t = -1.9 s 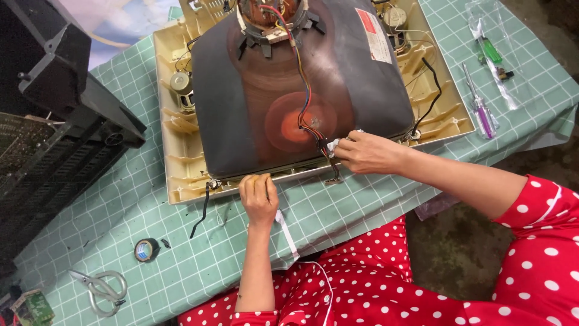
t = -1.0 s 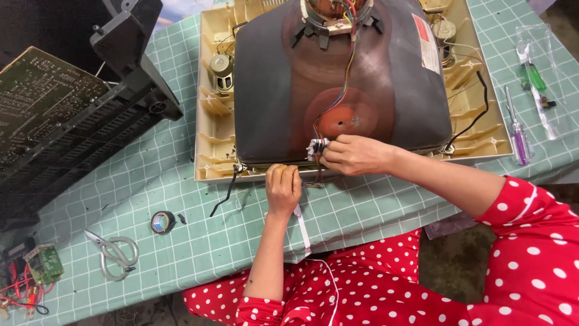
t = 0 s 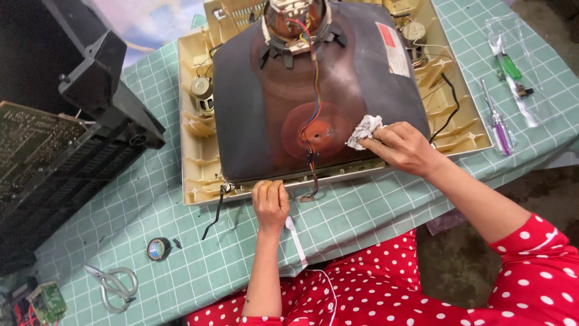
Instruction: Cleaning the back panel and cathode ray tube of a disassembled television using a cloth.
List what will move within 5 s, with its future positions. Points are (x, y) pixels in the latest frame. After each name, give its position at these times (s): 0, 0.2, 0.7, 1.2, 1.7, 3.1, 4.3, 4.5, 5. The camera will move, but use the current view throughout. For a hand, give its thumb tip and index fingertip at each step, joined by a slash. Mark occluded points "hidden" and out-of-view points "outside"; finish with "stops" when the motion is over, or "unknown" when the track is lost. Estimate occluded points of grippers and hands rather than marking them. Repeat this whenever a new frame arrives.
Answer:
crumpled white cloth: (365, 131) (372, 122) (371, 96) (375, 44) (365, 53) (364, 22) (391, 42) (402, 85) (389, 69)
right hand: (371, 144)/(367, 141) (373, 136)/(368, 132) (359, 136)/(361, 103) (368, 80)/(367, 52) (359, 87)/(361, 58) (359, 42)/(359, 22) (394, 60)/(386, 44) (399, 114)/(395, 89) (385, 95)/(386, 70)

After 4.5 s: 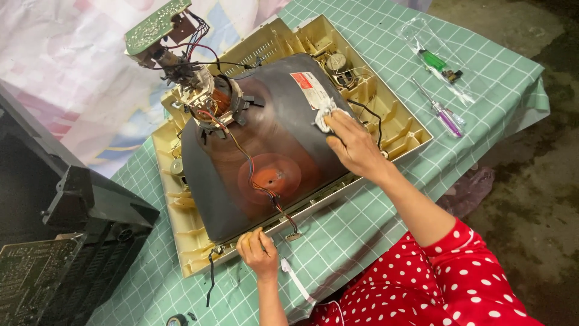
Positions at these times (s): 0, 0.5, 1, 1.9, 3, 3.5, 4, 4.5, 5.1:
crumpled white cloth: (327, 115) (315, 105) (330, 113) (347, 116) (353, 131) (356, 142) (389, 122) (346, 97) (322, 71)
left hand: (258, 234)/(259, 230) (257, 233)/(259, 229) (258, 233)/(258, 228) (258, 233)/(259, 228) (258, 233)/(259, 230) (256, 233)/(257, 229) (255, 236)/(256, 233) (254, 236)/(249, 233) (236, 230)/(223, 229)
right hand: (331, 140)/(326, 119) (317, 127)/(315, 105) (329, 142)/(330, 115) (342, 140)/(346, 118) (337, 163)/(353, 135) (359, 151)/(355, 146) (397, 138)/(398, 123) (355, 108)/(344, 101) (327, 79)/(318, 74)

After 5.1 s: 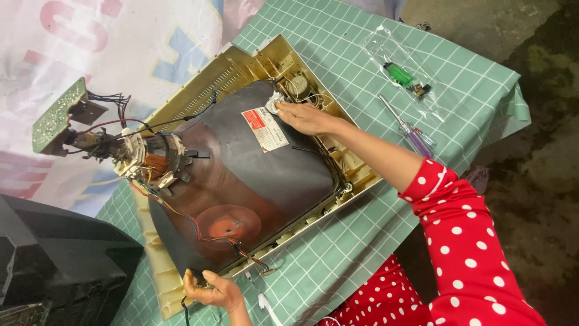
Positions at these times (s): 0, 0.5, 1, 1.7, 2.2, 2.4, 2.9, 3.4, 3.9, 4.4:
crumpled white cloth: (275, 103) (275, 94) (278, 102) (263, 85) (280, 107) (277, 111) (256, 94) (282, 128) (295, 118) (281, 116)
right hand: (278, 113)/(274, 104) (273, 102)/(272, 95) (276, 107)/(274, 105) (256, 91)/(258, 92) (278, 114)/(277, 109) (279, 117)/(275, 112) (260, 100)/(270, 113) (295, 137)/(284, 132) (302, 118)/(292, 112) (290, 112)/(280, 105)

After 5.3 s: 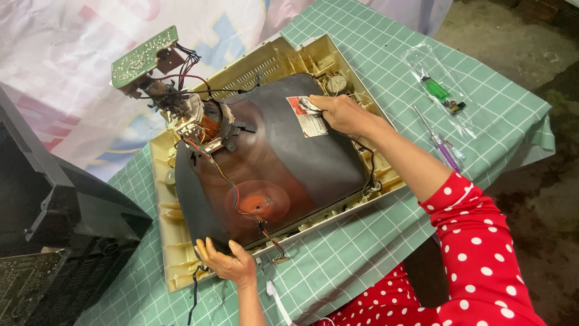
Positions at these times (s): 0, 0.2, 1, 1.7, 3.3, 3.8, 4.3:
crumpled white cloth: (310, 106) (307, 108) (282, 110) (283, 82) (289, 80) (265, 86) (262, 87)
right hand: (332, 112)/(309, 98) (317, 115)/(307, 99) (290, 114)/(280, 105) (297, 83)/(305, 88) (300, 86)/(296, 86) (269, 83)/(272, 93) (270, 84)/(265, 90)

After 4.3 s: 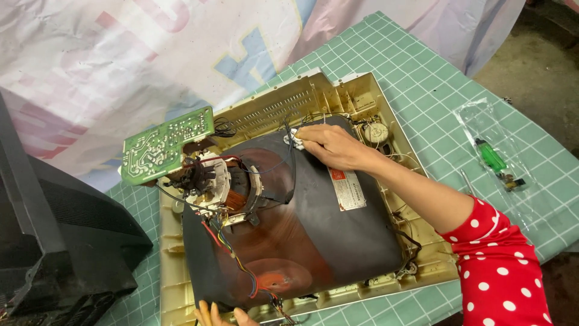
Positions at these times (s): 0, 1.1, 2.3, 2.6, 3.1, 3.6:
crumpled white cloth: (294, 139) (262, 141) (275, 158) (280, 167) (332, 181) (338, 146)
right hand: (304, 141)/(296, 140) (274, 141)/(261, 133) (281, 172)/(280, 172) (286, 180)/(284, 175) (345, 189)/(331, 175) (344, 140)/(341, 135)

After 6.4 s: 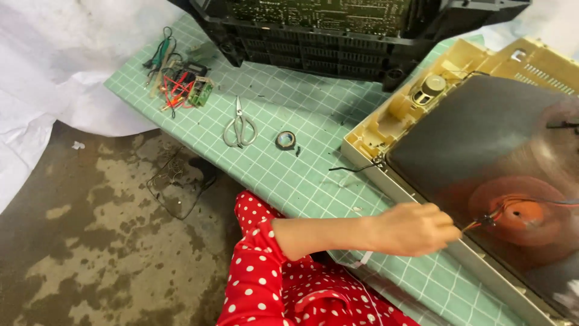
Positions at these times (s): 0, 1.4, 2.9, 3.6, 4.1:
crumpled white cloth: (570, 295) (378, 198) (372, 203) (372, 206) (385, 202)
left hand: (444, 243)/(448, 233) (366, 190)/(363, 193) (355, 198)/(358, 192) (335, 201)/(343, 192) (361, 209)/(363, 184)
right hand: (565, 259)/(578, 255) (395, 201)/(402, 194) (390, 207)/(400, 198) (404, 203)/(412, 196) (408, 205)/(416, 197)

